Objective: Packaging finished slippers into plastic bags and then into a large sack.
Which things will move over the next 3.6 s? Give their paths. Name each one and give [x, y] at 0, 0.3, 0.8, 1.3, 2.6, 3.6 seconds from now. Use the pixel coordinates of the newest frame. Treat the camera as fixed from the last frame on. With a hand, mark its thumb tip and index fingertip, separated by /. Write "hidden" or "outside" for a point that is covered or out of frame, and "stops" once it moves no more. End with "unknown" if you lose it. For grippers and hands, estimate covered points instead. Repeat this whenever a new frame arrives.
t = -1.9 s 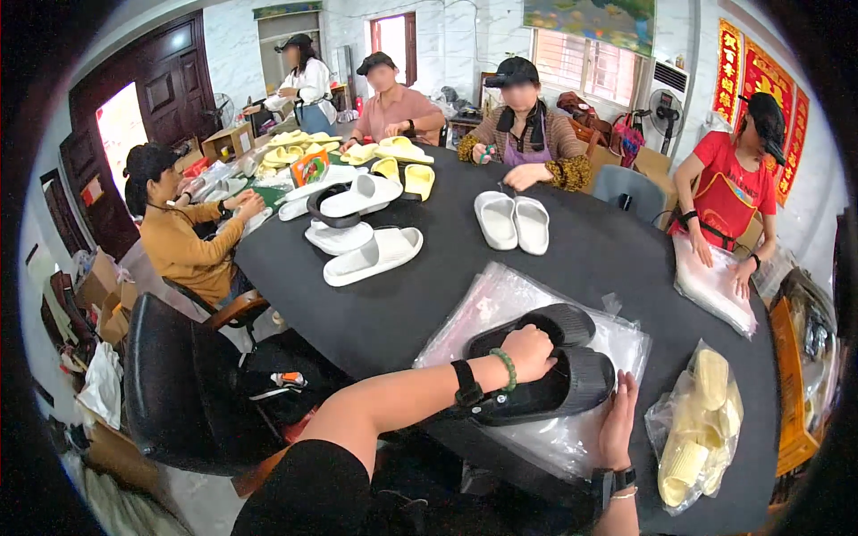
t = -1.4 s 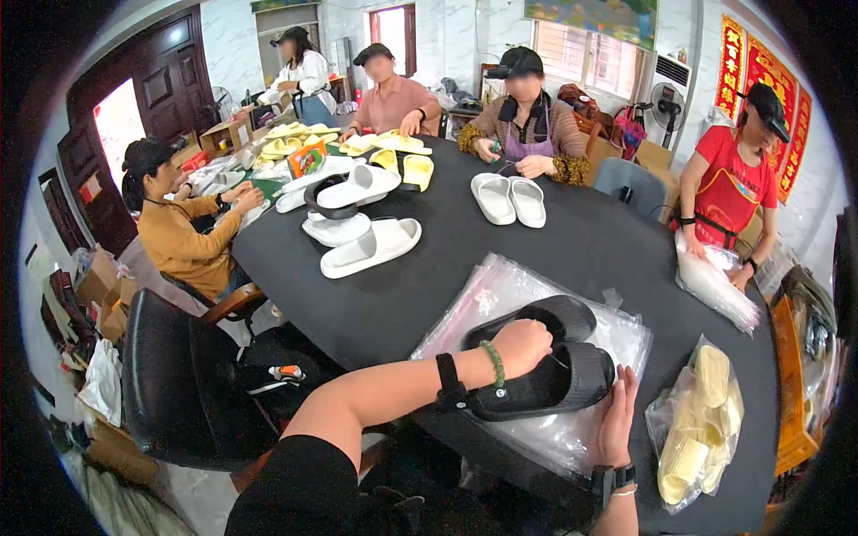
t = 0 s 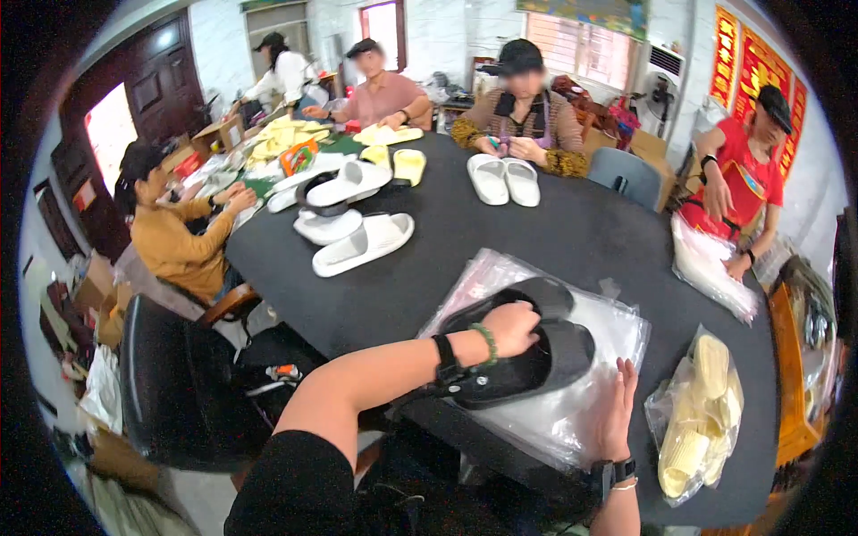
pair of black slippers: [520, 343] [479, 327] [504, 366] [500, 365] [342, 172] [342, 172]
left hand: [535, 338]/[525, 329] [492, 318]/[483, 309] [516, 370]/[509, 357] [508, 372]/[496, 362] [460, 172]/[465, 134] [477, 387]/[484, 356]

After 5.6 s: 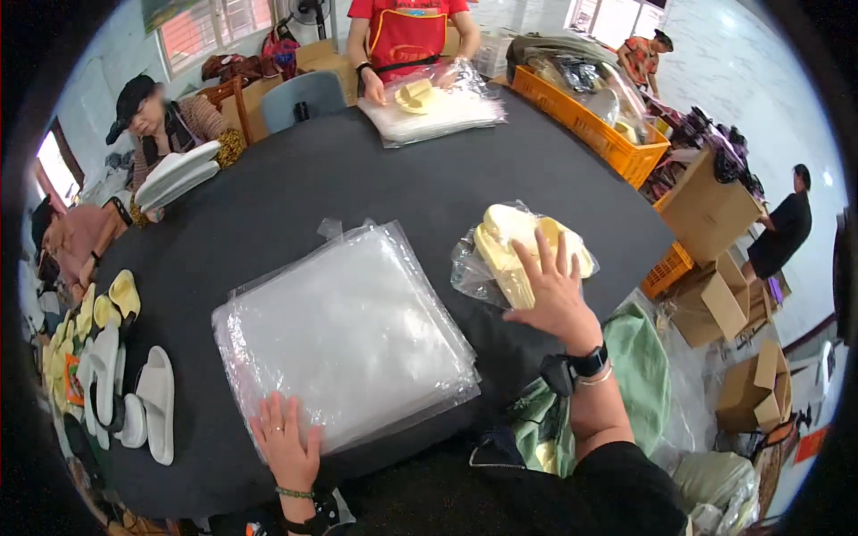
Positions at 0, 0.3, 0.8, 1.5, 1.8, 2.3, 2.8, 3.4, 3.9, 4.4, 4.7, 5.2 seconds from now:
pair of yellow slippers: [530, 252] [535, 243] [379, 171] [299, 356] [299, 356] [301, 358] [312, 352] [321, 358] [318, 355] [329, 349] [327, 349] [330, 340]
clear plastic bag: [516, 257] [525, 247] [377, 203] [312, 354] [312, 354] [314, 355] [316, 356] [322, 358] [326, 347] [333, 339] [331, 341] [332, 333]
left hand: [316, 428]/[292, 400] [316, 429]/[292, 402] [321, 428]/[296, 401] [292, 438]/[263, 425] [333, 416]/[307, 408] [249, 430]/[249, 427] [314, 382]/[278, 379] [214, 383]/[223, 389] [177, 328]/[216, 354] [214, 316]/[225, 324] [204, 310]/[219, 317] [195, 306]/[213, 307]
right hand: [506, 308]/[514, 239] [549, 296]/[547, 244] [486, 271]/[457, 208] [421, 340]/[416, 290] [413, 348]/[415, 300] [413, 336]/[414, 298] [422, 321]/[415, 294] [459, 334]/[452, 311] [411, 266]/[414, 248] [383, 248]/[388, 228] [382, 240]/[388, 220] [387, 242]/[389, 223]

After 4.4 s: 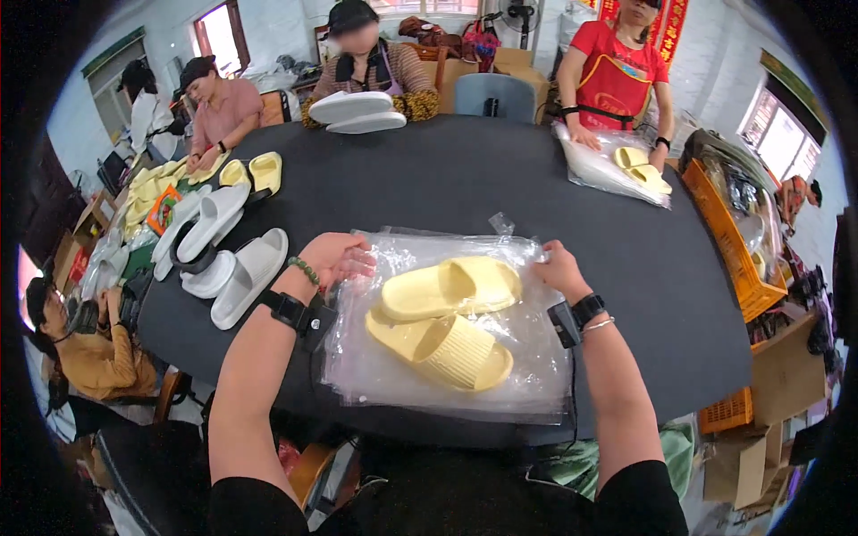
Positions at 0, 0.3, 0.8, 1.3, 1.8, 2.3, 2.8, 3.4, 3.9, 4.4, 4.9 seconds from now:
pair of yellow slippers: [444, 322] [443, 321] [449, 315] [453, 307] [453, 307] [453, 307] [453, 307] [453, 307] [453, 307] [453, 307] [463, 309]
left hand: [361, 238]/[365, 250] [356, 228]/[366, 241] [349, 220]/[363, 230] [309, 277]/[339, 285] [323, 326]/[320, 316] [524, 410]/[546, 378] [512, 425]/[533, 394] [321, 317]/[318, 290] [318, 284]/[343, 284] [391, 315]/[409, 281] [431, 321]/[456, 293]
right hand: [533, 263]/[544, 249] [536, 257]/[547, 242] [539, 261]/[547, 245] [527, 353]/[542, 263] [529, 317]/[540, 275] [519, 278]/[516, 261] [514, 283]/[521, 256] [512, 366]/[534, 324] [508, 369]/[534, 330] stops

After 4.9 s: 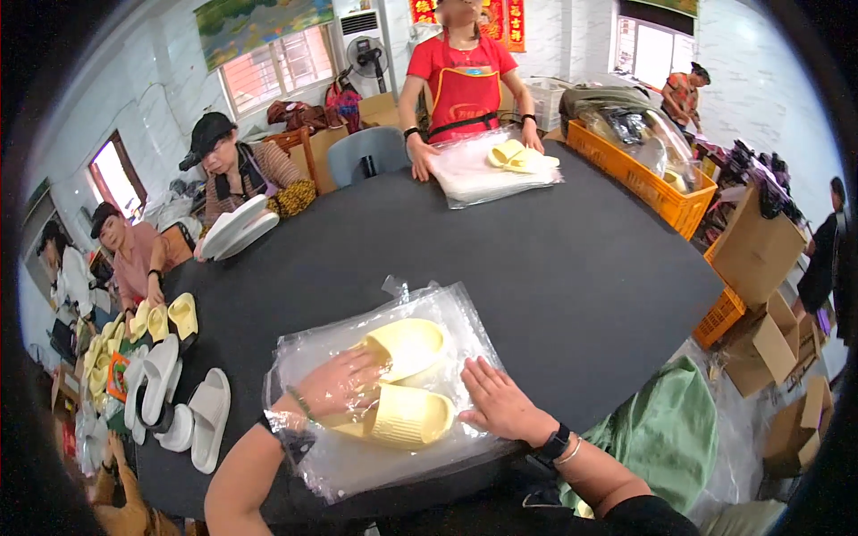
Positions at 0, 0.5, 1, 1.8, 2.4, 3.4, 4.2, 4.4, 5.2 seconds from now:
pair of yellow slippers: [391, 382] [386, 389] [281, 413] [406, 399] [289, 419] [169, 361] [185, 355] stops
left hand: [370, 403]/[379, 369] [383, 386]/[380, 382] [277, 409]/[274, 404] [399, 395]/[397, 391] [271, 414]/[265, 414] [182, 385]/[167, 364] [353, 455]/[339, 428] [353, 455]/[338, 426] [363, 480]/[353, 455]
right hand: [462, 415]/[469, 371] [463, 416]/[470, 372] [460, 433]/[470, 370] [464, 430]/[472, 366] unknown

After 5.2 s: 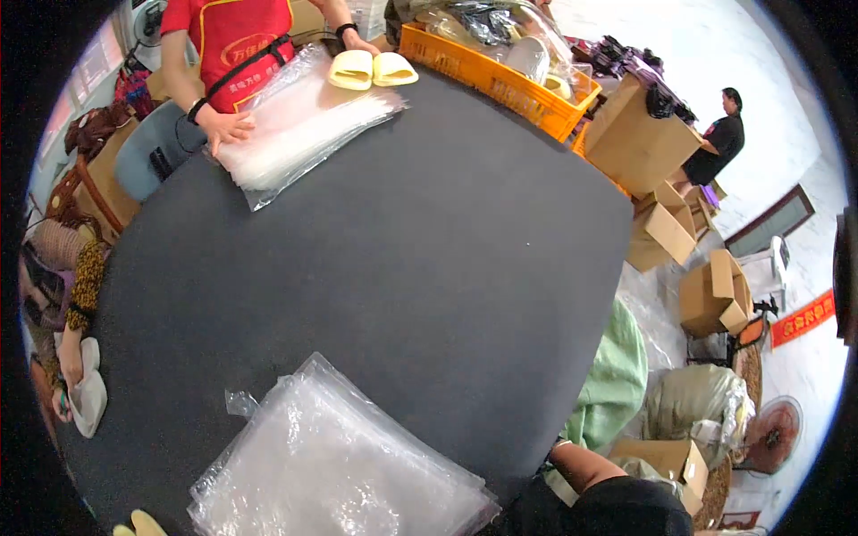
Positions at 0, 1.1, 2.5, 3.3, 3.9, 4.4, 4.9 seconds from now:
green woven sack: [610, 375] [610, 375] [620, 366] [570, 349] [646, 344] [637, 351] [652, 378]
left hand: outside outside [562, 411]/[553, 409] [604, 389]/[596, 393] [627, 384]/[622, 375] [618, 390]/[599, 365] [629, 395]/[639, 390]
right hand: [504, 435]/[508, 428] [534, 502]/[536, 495] [556, 472]/[547, 458] [532, 373]/[512, 380] [724, 331]/[728, 337] [706, 355]/[707, 350] [697, 398]/[709, 412]

